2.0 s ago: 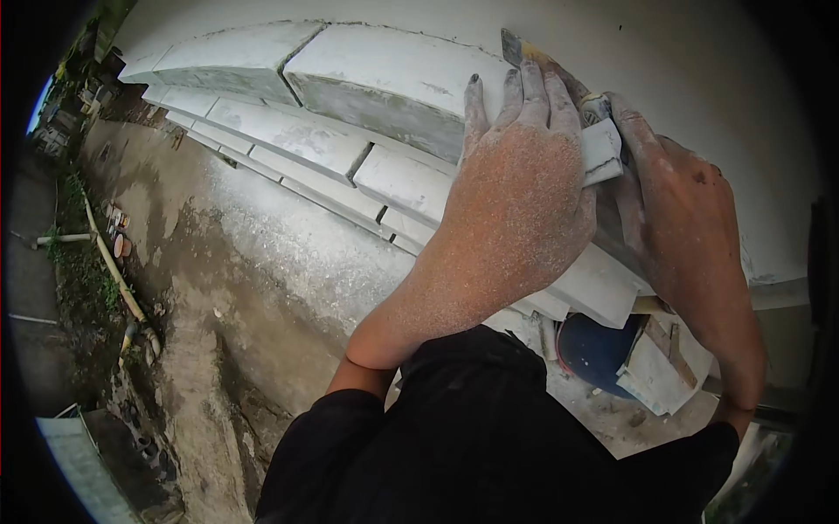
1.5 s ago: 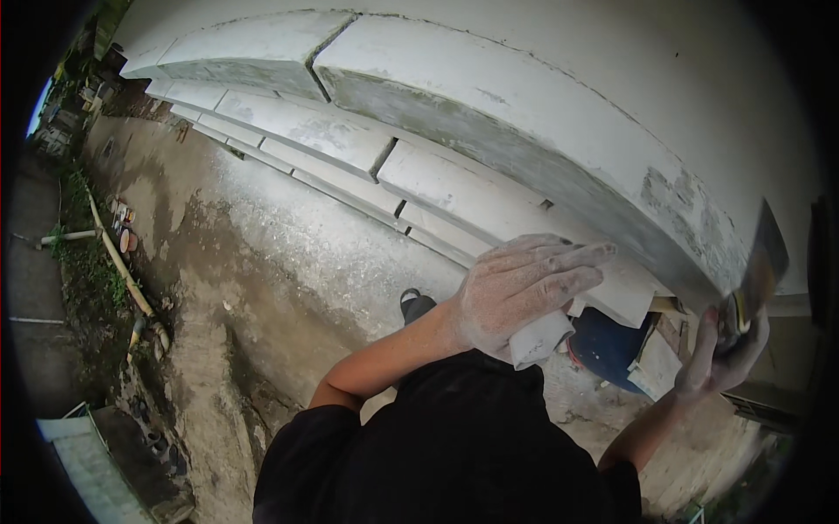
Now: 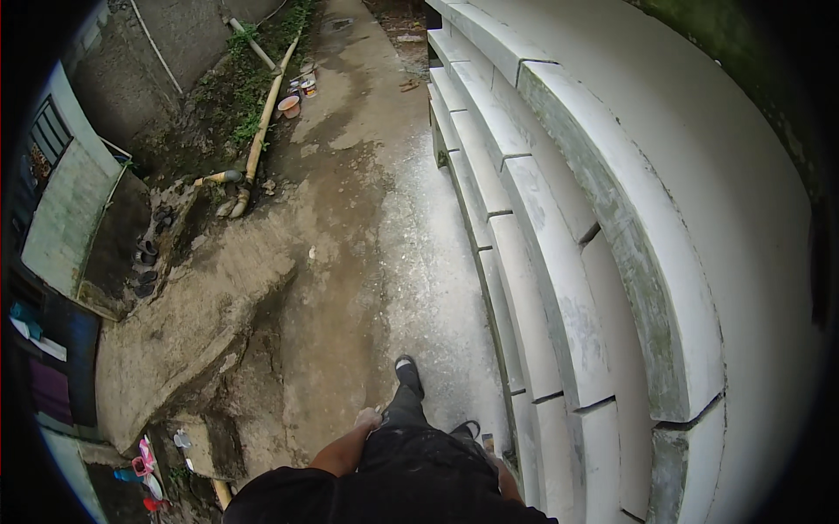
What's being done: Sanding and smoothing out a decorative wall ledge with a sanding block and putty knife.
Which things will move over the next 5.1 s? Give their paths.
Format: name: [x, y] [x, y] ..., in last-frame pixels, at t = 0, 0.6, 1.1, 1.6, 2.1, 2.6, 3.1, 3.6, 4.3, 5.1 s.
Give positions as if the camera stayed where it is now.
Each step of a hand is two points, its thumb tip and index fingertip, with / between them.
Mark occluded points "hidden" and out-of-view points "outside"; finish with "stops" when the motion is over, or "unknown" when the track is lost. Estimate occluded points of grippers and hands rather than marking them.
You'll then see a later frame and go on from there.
putty knife with dark handle: [489, 449] [454, 331] [424, 265] [423, 231] [416, 172] [419, 134] [432, 77] [440, 49] [450, 50] [452, 49]
folded white sandpaper: [374, 414] [349, 345] [333, 314] [327, 234] [320, 191] [342, 145] [405, 82] [442, 47] [455, 47] [458, 47]
left hand: [379, 415]/[373, 416] [354, 344]/[355, 347] [339, 312]/[335, 319] [334, 234]/[334, 238] [324, 192]/[324, 195] [346, 146]/[347, 149] [406, 83]/[409, 83] [440, 46]/[449, 44] [454, 44]/[460, 45] [456, 45]/[461, 46]
right hand: [494, 454]/[486, 461] [449, 335]/[452, 346] [418, 264]/[418, 277] [418, 234]/[423, 243] [414, 170]/[414, 184] [410, 139]/[417, 143] [424, 81]/[431, 82] [431, 53]/[443, 50] [444, 54]/[455, 48] [445, 49]/[455, 45]

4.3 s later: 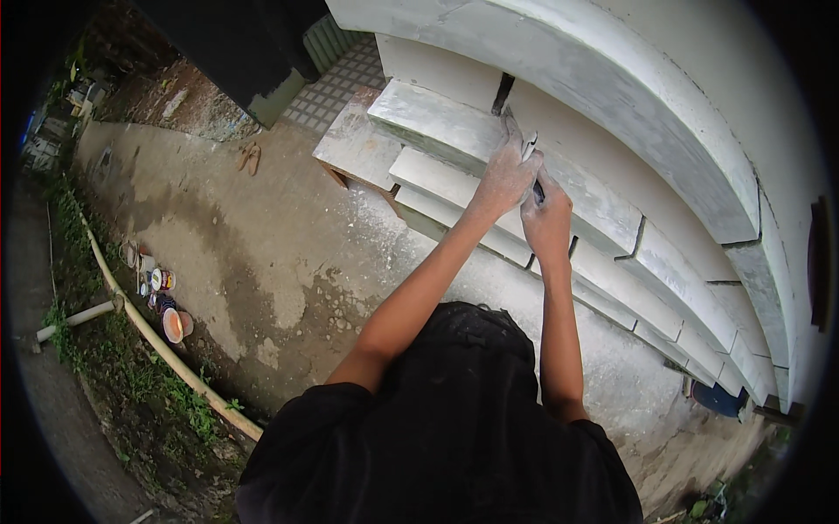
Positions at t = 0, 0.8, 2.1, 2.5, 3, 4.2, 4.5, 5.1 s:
putty knife with dark handle: [530, 168] [535, 164] [537, 160] [552, 165] [553, 171] [618, 211] [612, 213] [622, 214]
folded white sandpaper: [530, 148] [529, 142] [531, 141] [547, 154] [549, 161] [617, 209] [607, 206] [617, 208]
left hand: [537, 151]/[515, 124] [538, 147]/[516, 126] [542, 146]/[528, 138] [553, 157]/[544, 153] [562, 159]/[547, 147] [624, 214]/[605, 176] [613, 212]/[586, 177] [624, 216]/[601, 178]
right hand: [530, 190]/[536, 156] [536, 184]/[538, 152] [536, 182]/[537, 152] [553, 185]/[554, 158] [558, 191]/[557, 162] [624, 228]/[624, 205] [616, 230]/[616, 201] [629, 231]/[630, 204]

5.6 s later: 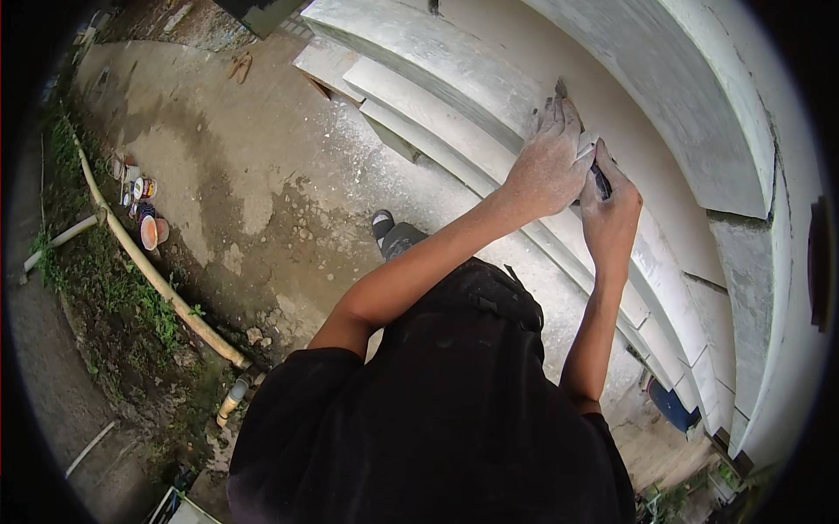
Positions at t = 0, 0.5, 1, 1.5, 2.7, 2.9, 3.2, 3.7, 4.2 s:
putty knife with dark handle: [587, 147] [589, 146] [603, 167] [612, 170] [618, 170] [621, 182] [618, 181] [623, 183] [608, 165]
folded white sandpaper: [586, 147] [589, 152] [602, 174] [609, 174] [618, 175] [622, 189] [617, 189] [618, 191] [612, 183]
left hand: [592, 160]/[572, 112] [588, 157]/[587, 122] [604, 183]/[591, 139] [618, 179]/[606, 133] [623, 187]/[611, 147] [623, 194]/[613, 150] [621, 195]/[606, 143] [618, 197]/[613, 158] [623, 197]/[615, 155]
right hand: [590, 175]/[599, 141] [589, 175]/[601, 141] [603, 198]/[614, 167] [613, 199]/[625, 168] [619, 202]/[631, 178] [619, 206]/[631, 177] [616, 207]/[627, 180] [616, 206]/[627, 180] [615, 193]/[624, 170]

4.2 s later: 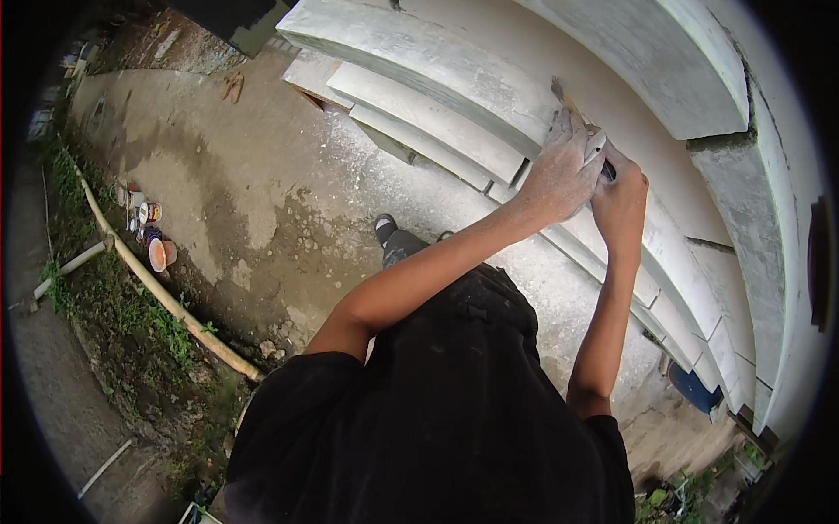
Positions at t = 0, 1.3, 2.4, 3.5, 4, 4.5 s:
left hand: [606, 157]/[593, 117] [596, 163]/[571, 116] [592, 160]/[580, 128] unknown
right hand: [598, 154]/[605, 130] [589, 156]/[591, 123] [580, 167]/[587, 141] [575, 161]/[586, 133] [587, 156]/[594, 131] [588, 158]/[595, 130]

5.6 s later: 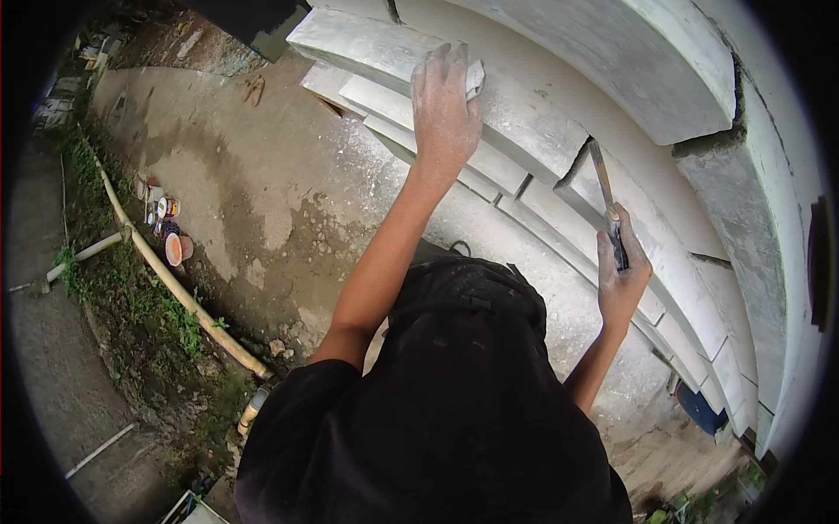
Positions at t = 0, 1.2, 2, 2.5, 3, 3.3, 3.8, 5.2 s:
putty knife with dark handle: [608, 203] [607, 232] [633, 256] [558, 192] [578, 211] [603, 211] [519, 146] [496, 157]
folded white sandpaper: [473, 79] [571, 137] [524, 110] [549, 127] [546, 140] [569, 169] [429, 91] [498, 144]
left hand: [481, 86]/[461, 47] [560, 151]/[558, 137] [530, 115]/[527, 107] [541, 124]/[542, 108] [544, 147]/[548, 136] [559, 171]/[564, 164] [425, 93]/[421, 83] [469, 139]/[507, 123]
right hand: [604, 236]/[621, 206] [605, 261]/[619, 230] [610, 281]/[643, 257] [543, 227]/[577, 196] [551, 232]/[584, 206] [580, 226]/[608, 203] [517, 184]/[535, 141] [481, 162]/[495, 161]

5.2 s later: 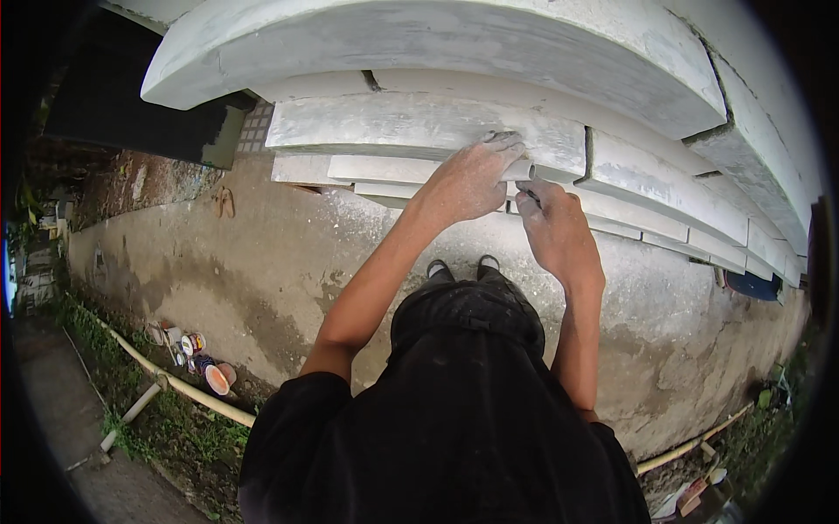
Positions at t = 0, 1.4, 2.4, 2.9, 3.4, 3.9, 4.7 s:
putty knife with dark handle: [524, 183] [516, 147] [551, 182] [550, 170] [541, 165] [534, 164] [577, 257]
folded white sandpaper: [516, 169] [515, 145] [524, 186] [522, 177] [516, 182] [507, 179] [383, 101]
left hand: [490, 176]/[515, 146] [491, 164]/[520, 144] [501, 195]/[529, 153] [500, 189]/[537, 149] [493, 190]/[528, 149] [484, 186]/[520, 145] [395, 113]/[375, 95]
right hand: [521, 196]/[525, 187] [521, 170]/[528, 175] [547, 205]/[557, 186] [552, 173]/[558, 173] [543, 174]/[548, 171] [532, 168]/[537, 163] [584, 273]/[587, 269]

